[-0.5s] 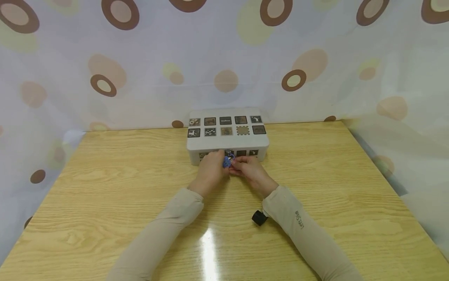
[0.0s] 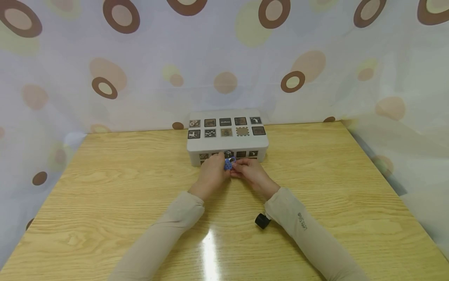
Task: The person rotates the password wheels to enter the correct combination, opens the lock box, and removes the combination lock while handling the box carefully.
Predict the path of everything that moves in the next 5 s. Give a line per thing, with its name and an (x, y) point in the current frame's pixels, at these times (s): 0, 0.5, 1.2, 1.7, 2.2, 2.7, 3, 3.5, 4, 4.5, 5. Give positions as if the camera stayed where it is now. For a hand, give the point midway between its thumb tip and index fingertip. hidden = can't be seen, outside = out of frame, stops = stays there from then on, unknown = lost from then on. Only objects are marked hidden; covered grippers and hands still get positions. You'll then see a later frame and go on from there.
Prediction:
blue combination padlock: (228, 164) (233, 166) (244, 170) (255, 171) (265, 174) (271, 175) (274, 176) stops
left hand: (231, 166) (234, 169) (244, 166) (255, 169) (264, 172) (271, 174) (275, 175) stops
right hand: (238, 164) (242, 166) (253, 167) (263, 167) (272, 169) (277, 170) (281, 171) stops

